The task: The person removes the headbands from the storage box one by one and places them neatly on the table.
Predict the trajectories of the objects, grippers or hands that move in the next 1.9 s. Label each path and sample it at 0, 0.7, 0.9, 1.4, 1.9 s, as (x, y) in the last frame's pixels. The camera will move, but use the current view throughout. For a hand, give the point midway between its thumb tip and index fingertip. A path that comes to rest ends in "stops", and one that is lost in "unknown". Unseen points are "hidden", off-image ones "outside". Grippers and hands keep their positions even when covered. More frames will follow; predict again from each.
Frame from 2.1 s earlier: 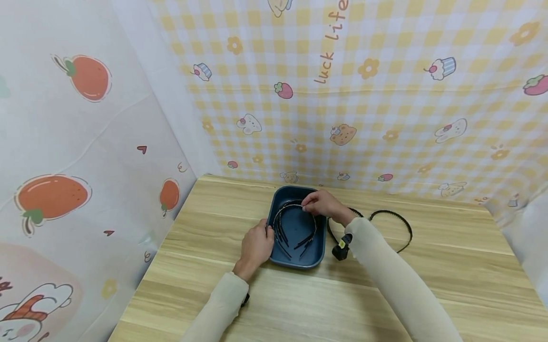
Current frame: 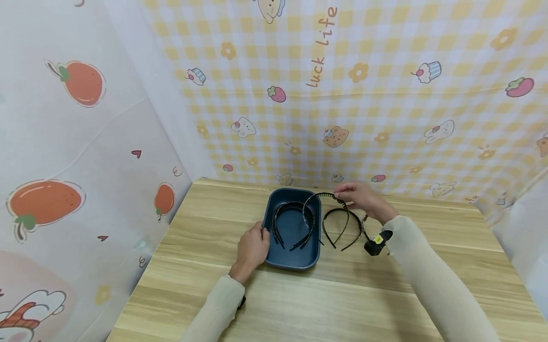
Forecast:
black toothed headband: (326, 216) (350, 218) (359, 219) (372, 223) (384, 226)
right hand: (333, 193) (357, 198) (367, 199) (381, 203) (394, 209)

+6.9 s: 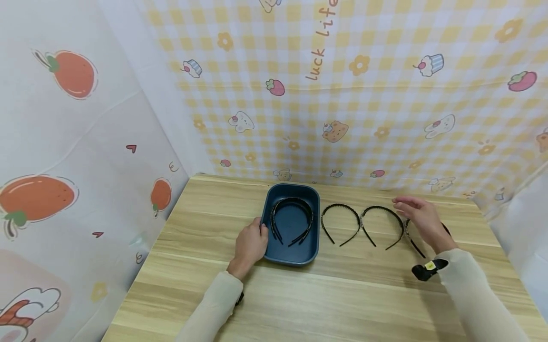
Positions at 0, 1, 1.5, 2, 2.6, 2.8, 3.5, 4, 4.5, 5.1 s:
black toothed headband: (291, 220) (291, 220) (291, 220) (291, 220) (291, 220) (291, 220) (291, 220) (291, 221) (289, 223) (287, 235)
black headband: (292, 219) (292, 219) (292, 219) (292, 219) (292, 219) (292, 219) (292, 219) (292, 219) (289, 222) (287, 234)
right hand: (395, 202) (354, 194) (341, 192) (324, 192) (310, 190) (307, 189) (294, 195) (291, 200) (289, 204) (287, 211)

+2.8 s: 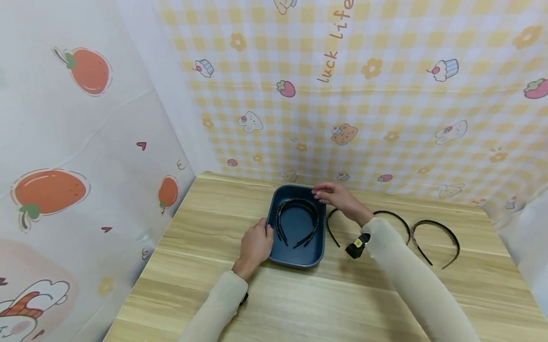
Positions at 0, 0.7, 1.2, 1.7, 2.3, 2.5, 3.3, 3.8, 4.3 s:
black toothed headband: (297, 222) (297, 222) (297, 223) (295, 225) (293, 237) stops
black headband: (298, 221) (298, 221) (298, 221) (295, 224) (293, 236) stops
right hand: (314, 191) (300, 197) (298, 201) (296, 206) (293, 213) (293, 214) stops

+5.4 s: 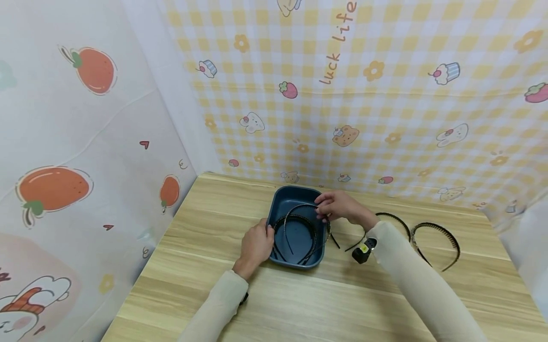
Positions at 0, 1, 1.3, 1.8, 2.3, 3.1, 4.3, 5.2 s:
black toothed headband: (306, 229) (330, 232) (338, 234) (348, 246) (352, 256) (350, 271) (350, 279) (349, 281)
right hand: (315, 207) (338, 210) (346, 213) (357, 227) (359, 237) (357, 251) (355, 260) (354, 262)

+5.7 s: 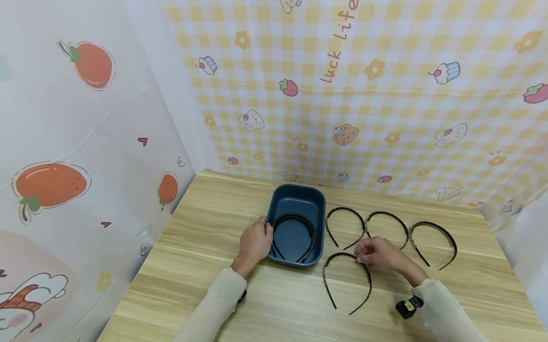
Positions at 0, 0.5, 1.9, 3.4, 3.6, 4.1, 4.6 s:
right hand: (355, 261) (350, 246) (315, 210) (294, 217) (293, 218) stops

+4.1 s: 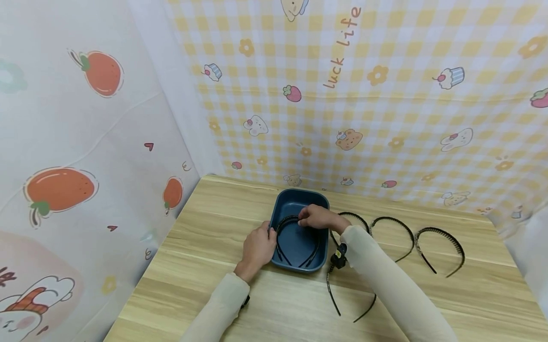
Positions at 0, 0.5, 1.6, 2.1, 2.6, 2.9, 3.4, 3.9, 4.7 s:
thin black headband: (297, 240) (297, 241) (297, 242) (297, 242) (299, 240) (299, 238) (300, 236) (306, 237) (322, 240)
right hand: (295, 223) (295, 225) (298, 224) (300, 223) (301, 221) (303, 219) (308, 216) (314, 217) (330, 220)

